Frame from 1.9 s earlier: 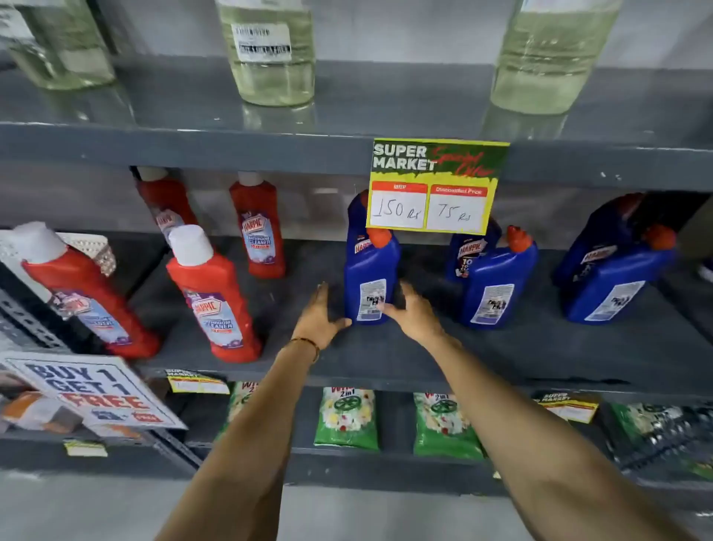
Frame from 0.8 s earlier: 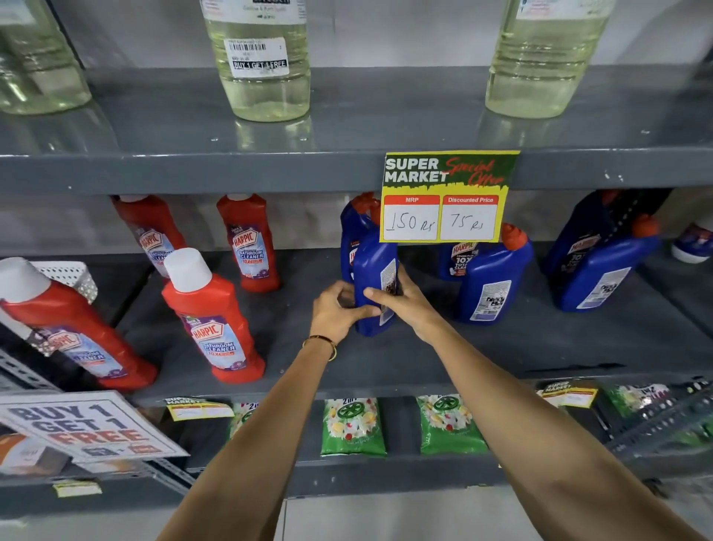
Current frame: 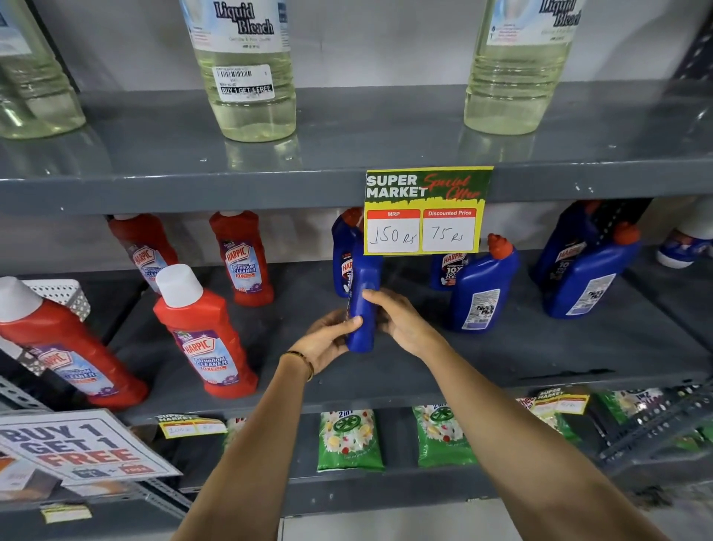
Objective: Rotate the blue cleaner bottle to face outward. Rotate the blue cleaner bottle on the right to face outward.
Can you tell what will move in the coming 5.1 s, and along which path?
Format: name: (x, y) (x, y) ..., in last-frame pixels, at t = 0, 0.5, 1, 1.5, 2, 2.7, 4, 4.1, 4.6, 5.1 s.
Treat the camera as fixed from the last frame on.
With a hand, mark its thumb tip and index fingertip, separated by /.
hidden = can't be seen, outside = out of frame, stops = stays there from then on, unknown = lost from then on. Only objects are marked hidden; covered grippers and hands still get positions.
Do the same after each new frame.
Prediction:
blue cleaner bottle with red cap: (483, 288) (483, 288) (483, 288) (483, 288) (483, 288) (484, 285) (527, 276) (520, 276) (502, 281) (488, 290)
left hand: (365, 320)/(366, 312) (356, 326)/(341, 314) (363, 338)/(344, 313) (359, 333)/(338, 325) (409, 344)/(389, 330) (475, 316)/(451, 296) (532, 302)/(514, 305) (526, 307)/(510, 305) (492, 316)/(468, 299) (487, 326)/(460, 308)
right hand: (359, 298)/(353, 296) (369, 296)/(372, 281) (373, 316)/(371, 290) (388, 317)/(401, 296) (469, 329)/(485, 322) (493, 307)/(489, 291) (517, 280)/(514, 267) (519, 277)/(510, 266) (508, 293)/(506, 264) (500, 304)/(493, 273)

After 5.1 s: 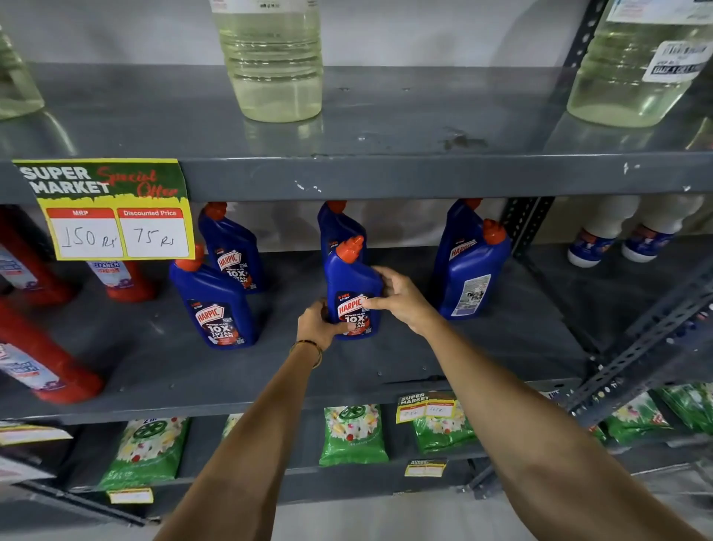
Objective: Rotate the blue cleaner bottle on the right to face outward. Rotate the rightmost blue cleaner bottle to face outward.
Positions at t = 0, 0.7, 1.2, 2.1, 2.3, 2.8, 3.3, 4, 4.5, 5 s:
blue cleaner bottle with red cap: (474, 274) (474, 274) (474, 274) (481, 265) (486, 267) (488, 286) (495, 277) (488, 280) (482, 279) (489, 290)
left hand: (356, 329)/(336, 308) (362, 338)/(348, 333) (445, 309)/(424, 295) (482, 279)/(467, 276) (472, 287)/(463, 276) (487, 307)/(463, 281) (492, 300)/(473, 281) (485, 304)/(460, 289) (475, 319)/(460, 304) (481, 330)/(463, 315)
right hand: (362, 306)/(365, 273) (418, 317)/(438, 297) (483, 298)/(504, 282) (492, 271)/(490, 264) (489, 270)/(478, 268) (482, 289)/(475, 276) (502, 285)/(506, 267) (502, 293)/(497, 268) (489, 316)/(486, 297) (489, 327)/(489, 306)

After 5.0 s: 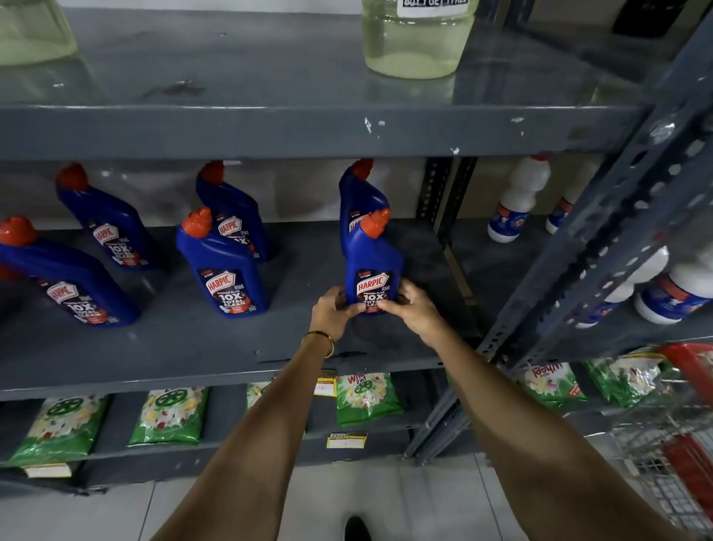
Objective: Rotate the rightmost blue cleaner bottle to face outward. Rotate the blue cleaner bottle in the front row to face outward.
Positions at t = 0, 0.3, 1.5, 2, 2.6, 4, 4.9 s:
blue cleaner bottle with red cap: (222, 268) (222, 268) (222, 268) (222, 268) (222, 268) (210, 304) (212, 309)
blue cleaner bottle with red cap: (373, 267) (377, 290) (377, 302) stops
left hand: (365, 308)/(353, 292) (366, 333)/(354, 314) (365, 345)/(352, 326) (336, 354)/(318, 324) (193, 341)/(185, 325) (202, 348)/(202, 329) (201, 352)/(201, 332)
right hand: (376, 305)/(385, 282) (380, 330)/(385, 308) (382, 340)/(387, 315) (383, 351)/(401, 326) (267, 346)/(304, 338) (226, 342)/(244, 328) (227, 349)/(244, 335)

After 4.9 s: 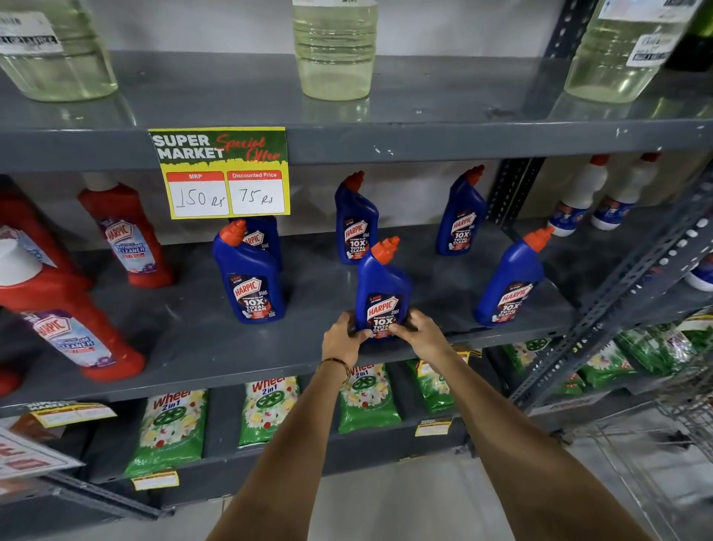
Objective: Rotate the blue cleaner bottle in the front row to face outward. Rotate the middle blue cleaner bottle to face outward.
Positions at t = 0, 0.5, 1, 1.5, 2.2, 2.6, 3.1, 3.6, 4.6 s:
blue cleaner bottle with red cap: (250, 278) (250, 278) (250, 278) (250, 278) (253, 277) (251, 298) (250, 308) stops
left hand: (370, 331)/(360, 317) (367, 342)/(352, 320) (279, 351)/(265, 336) (222, 339)/(210, 328) (245, 315)/(239, 300) (245, 340)/(237, 327) (243, 351)/(232, 337) (241, 352)/(233, 338) (236, 358)/(224, 343)
right hand: (387, 328)/(393, 317) (389, 332)/(394, 320) (361, 346)/(381, 342) (275, 327)/(306, 318) (263, 316)/(273, 304) (263, 338)/(275, 327) (264, 349)/(277, 337) stops

